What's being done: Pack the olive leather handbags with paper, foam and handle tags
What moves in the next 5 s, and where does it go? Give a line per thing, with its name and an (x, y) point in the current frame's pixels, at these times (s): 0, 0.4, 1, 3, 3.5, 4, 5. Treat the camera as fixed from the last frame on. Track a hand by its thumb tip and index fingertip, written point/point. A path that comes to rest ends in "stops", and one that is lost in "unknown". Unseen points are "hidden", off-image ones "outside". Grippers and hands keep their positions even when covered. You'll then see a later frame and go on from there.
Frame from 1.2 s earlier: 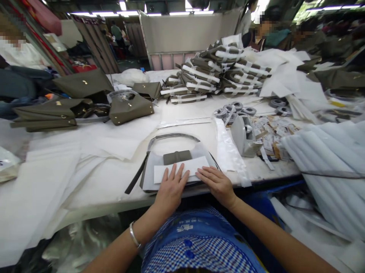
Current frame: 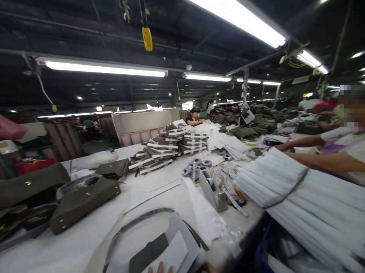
olive leather handbag with white paper and foam padding: (163, 252) (147, 266) (139, 258) (139, 253) (123, 272) (139, 265) (149, 267)
white foam strip: hidden (187, 254) (158, 248) (171, 247) (173, 248) (174, 250) hidden

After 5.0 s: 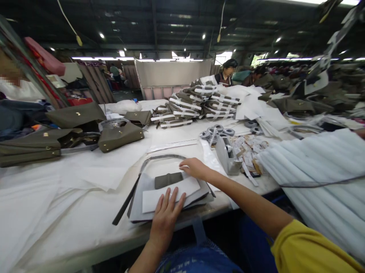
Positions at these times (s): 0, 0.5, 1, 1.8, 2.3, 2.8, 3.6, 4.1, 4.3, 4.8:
right hand: (181, 168)/(180, 168) (186, 198)/(183, 185) (182, 182)/(182, 184) (178, 169)/(179, 161) (175, 165)/(178, 160) (175, 155)/(176, 154) (176, 149)/(177, 149) (173, 144)/(175, 146) (174, 148)/(173, 149) (187, 187)/(181, 188)

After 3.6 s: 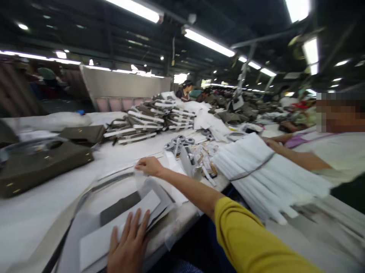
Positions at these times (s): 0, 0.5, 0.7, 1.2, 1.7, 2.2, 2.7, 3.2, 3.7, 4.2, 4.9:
piece of clear tape: (172, 237) hidden hidden hidden hidden hidden hidden hidden (164, 245) hidden hidden
left hand: (141, 233)/(149, 212) (141, 234)/(149, 212) (141, 232)/(148, 211) (143, 232)/(146, 211) (144, 231)/(148, 210) (143, 232)/(149, 210) (143, 232)/(151, 210) (144, 231)/(151, 209) (145, 230)/(151, 209) (147, 230)/(152, 209) (150, 228)/(156, 213)
right hand: (136, 168)/(138, 168) (132, 162)/(134, 164) (133, 167)/(132, 169) (151, 210)/(144, 214) (158, 222)/(149, 222) (171, 239)/(164, 229) (169, 239)/(165, 233) (166, 228)/(161, 228) (170, 238)/(162, 245) (165, 227)/(160, 230) (167, 229)/(159, 234)

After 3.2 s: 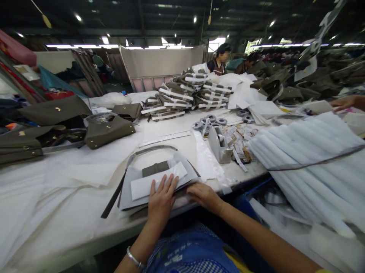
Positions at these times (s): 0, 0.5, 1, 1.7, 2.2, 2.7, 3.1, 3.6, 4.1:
piece of clear tape: hidden (189, 207) hidden hidden (183, 199) (174, 173) (178, 177) (179, 173) (179, 173)
right hand: (190, 195)/(186, 194) (193, 203)/(187, 206) (190, 194)/(185, 195) (191, 196)/(184, 197) (191, 197)/(185, 201) (178, 176)/(178, 177) (177, 175)/(177, 172) (220, 137)/(220, 138) unknown

